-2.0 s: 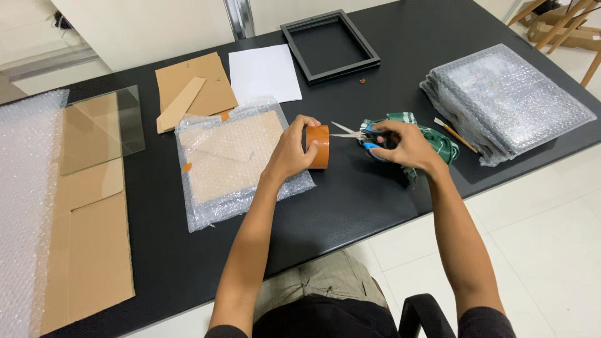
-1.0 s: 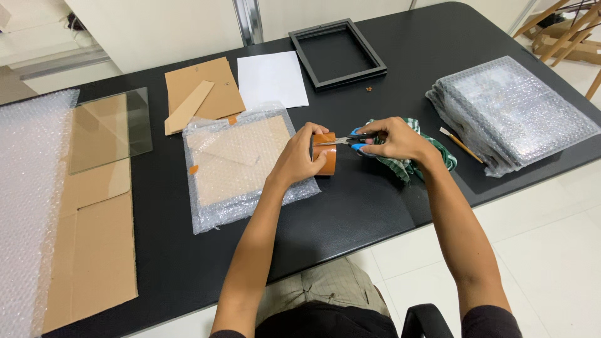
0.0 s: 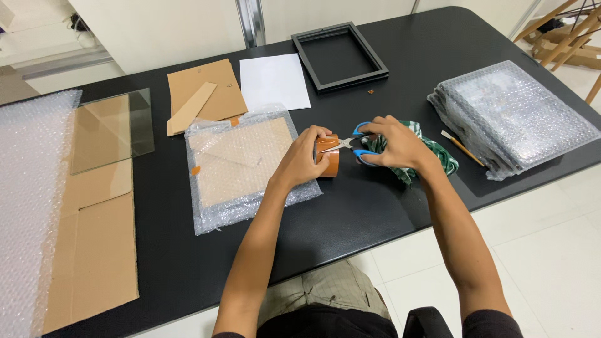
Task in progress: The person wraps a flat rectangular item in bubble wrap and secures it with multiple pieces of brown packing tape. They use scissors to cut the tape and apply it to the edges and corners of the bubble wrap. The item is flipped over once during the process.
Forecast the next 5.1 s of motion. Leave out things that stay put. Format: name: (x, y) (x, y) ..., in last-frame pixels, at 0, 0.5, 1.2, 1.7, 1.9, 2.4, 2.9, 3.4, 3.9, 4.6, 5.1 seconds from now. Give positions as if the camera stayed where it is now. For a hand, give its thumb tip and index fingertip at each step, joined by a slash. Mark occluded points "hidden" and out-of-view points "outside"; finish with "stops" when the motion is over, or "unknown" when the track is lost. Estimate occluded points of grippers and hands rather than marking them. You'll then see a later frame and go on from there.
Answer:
blue-handled scissors: (350, 143) (355, 144) (360, 143) (360, 142) (358, 144) (355, 145) (359, 143) (351, 144) (349, 144) (362, 147) (356, 153)
left hand: (328, 159)/(324, 142) (327, 158)/(323, 141) (324, 152)/(331, 130) (325, 136)/(330, 138) (327, 134)/(331, 136) (316, 145)/(329, 139) (321, 153)/(328, 141) (324, 156)/(328, 141) (324, 157)/(329, 141) (325, 153)/(318, 119) (326, 147)/(312, 118)
right hand: (363, 159)/(358, 134) (366, 158)/(359, 139) (371, 154)/(362, 138) (374, 152)/(366, 136) (370, 156)/(363, 138) (366, 154)/(359, 141) (369, 151)/(362, 140) (364, 155)/(356, 140) (358, 154)/(351, 140) (364, 160)/(369, 154) (358, 163)/(368, 161)

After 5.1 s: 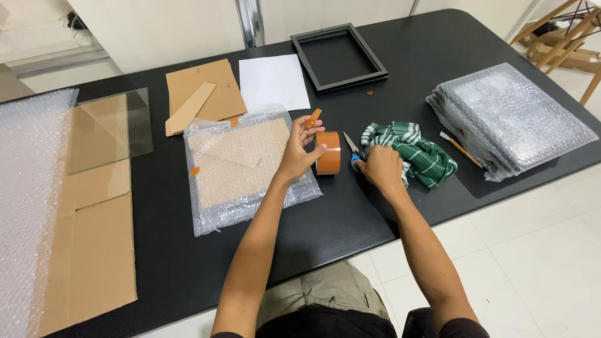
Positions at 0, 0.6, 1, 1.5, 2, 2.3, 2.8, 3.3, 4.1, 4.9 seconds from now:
brown packing tape roll: (328, 153) (318, 141) (324, 133) stops
blue-handled scissors: (356, 153) (372, 161) (363, 157) (353, 153) (314, 169) (308, 172) (314, 171) (307, 174) (308, 173) (320, 165)
small piece of brown tape: (313, 118) (291, 114) (288, 125) (285, 143) (276, 141) (276, 144) (273, 142) (285, 146) (285, 154) (283, 159)
small piece of brown tape: hidden hidden hidden hidden hidden hidden hidden hidden (292, 145) (303, 138)
left hand: (327, 147)/(313, 118) (304, 130)/(289, 116) (284, 134)/(283, 126) (277, 149)/(273, 138) (266, 149)/(260, 137) (273, 151)/(263, 138) (266, 153)/(256, 142) (279, 155)/(273, 144) (283, 158)/(279, 144) (279, 165)/(274, 146)
right hand: (358, 162)/(367, 161) (323, 149)/(326, 135) (329, 145)/(332, 135) (358, 166)/(365, 163) (317, 187)/(315, 175) (312, 187)/(309, 179) (319, 183)/(315, 177) (313, 185)/(309, 183) (315, 183)/(309, 181) (326, 181)/(327, 169)

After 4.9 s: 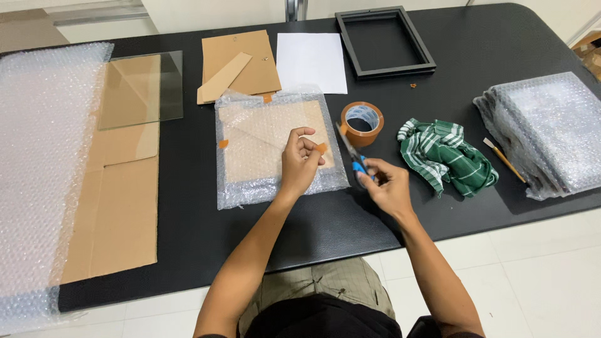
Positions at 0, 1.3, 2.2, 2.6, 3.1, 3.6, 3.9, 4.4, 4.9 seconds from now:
blue-handled scissors: (356, 160) (377, 177) stops
small piece of brown tape: (320, 148) hidden (278, 168) (283, 163) (283, 142) (289, 173) (287, 177) stops
small piece of brown tape: (343, 129) hidden (358, 156) stops
left hand: (315, 155)/(313, 134) (301, 177)/(304, 169) (282, 189)/(278, 185) (279, 184)/(278, 185) (284, 182)/(279, 180) (282, 175)/(278, 178) (282, 181)/(277, 180) stops
right hand: (360, 177)/(362, 164) (332, 173)/(336, 155) (290, 185)/(278, 170) (293, 184)/(282, 165) (290, 181)/(282, 146) (291, 172)/(288, 172) stops

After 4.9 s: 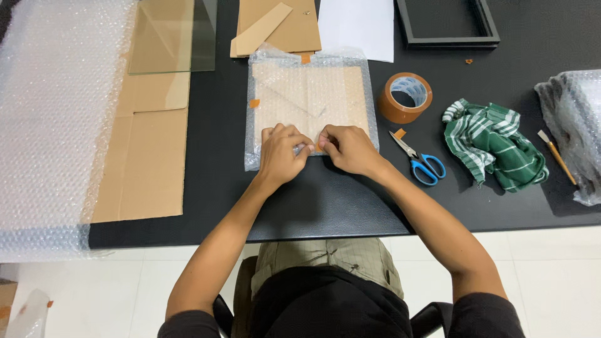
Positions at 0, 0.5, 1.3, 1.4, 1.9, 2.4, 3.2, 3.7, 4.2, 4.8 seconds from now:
small piece of brown tape: (400, 134) (400, 134) (400, 134) (400, 134) (400, 134) (404, 135) (417, 123) (366, 148) (366, 135) (379, 115)
left hand: (311, 148)/(310, 148) (310, 146)/(310, 146) (310, 149)/(308, 147) (309, 149)/(308, 146) (317, 150)/(313, 141) (398, 140)/(395, 135) (401, 130)/(403, 121) (356, 160)/(356, 151) (365, 164)/(364, 150) (353, 163)/(345, 142)
right hand: (325, 145)/(324, 146) (321, 145)/(324, 144) (320, 148)/(320, 145) (319, 150)/(320, 144) (414, 123)/(408, 119) (418, 134)/(409, 128) (428, 126)/(426, 124) (377, 160)/(374, 151) (374, 159)/(374, 135) (376, 149)/(384, 118)

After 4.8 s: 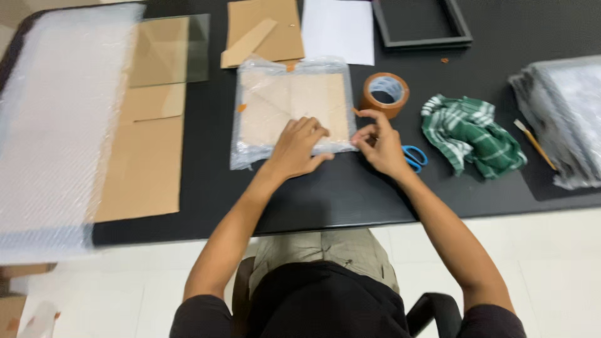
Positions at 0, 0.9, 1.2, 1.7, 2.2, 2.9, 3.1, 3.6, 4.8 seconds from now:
small piece of brown tape: (356, 111) (265, 128) (294, 111) (347, 116) (360, 101) (352, 106) (353, 110) (356, 141) (360, 119)
left hand: (334, 156)/(326, 137) (249, 152)/(248, 153) (246, 148)/(246, 152) (337, 152)/(334, 138) (352, 151)/(348, 136) (350, 136)/(350, 130) (347, 136)/(347, 135) stops
right hand: (356, 142)/(360, 113) (279, 156)/(270, 130) (296, 153)/(296, 111) (354, 147)/(350, 117) (363, 138)/(365, 105) (358, 137)/(354, 108) (358, 131)/(356, 112) (361, 136)/(356, 136) (366, 119)/(362, 116)

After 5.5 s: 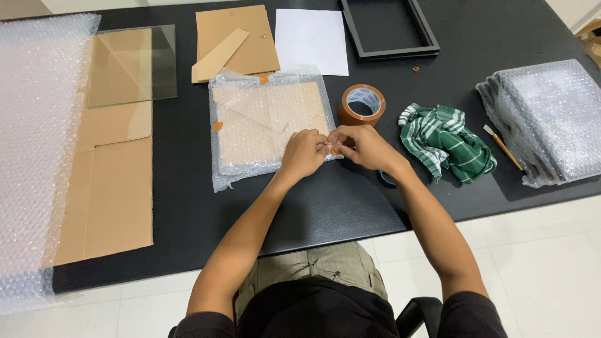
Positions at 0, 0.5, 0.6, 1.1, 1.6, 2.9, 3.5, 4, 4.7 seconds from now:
brown packing tape roll: (362, 105) (362, 105) (362, 105) (362, 105) (362, 105) (362, 105) (362, 105) (363, 105) (302, 111)
left hand: (327, 148)/(328, 150) (328, 149)/(330, 149) (328, 148)/(330, 148) (328, 149)/(329, 150) (328, 149)/(330, 149) (322, 142)/(328, 132) (262, 175)/(255, 166) (302, 147)/(293, 146) (300, 133)/(279, 87)
right hand: (337, 150)/(328, 141) (340, 147)/(330, 130) (342, 143)/(332, 129) (338, 148)/(328, 125) (340, 147)/(341, 138) (340, 161)/(339, 148) (285, 178)/(277, 159) (356, 123)/(360, 107) (305, 135)/(308, 124)

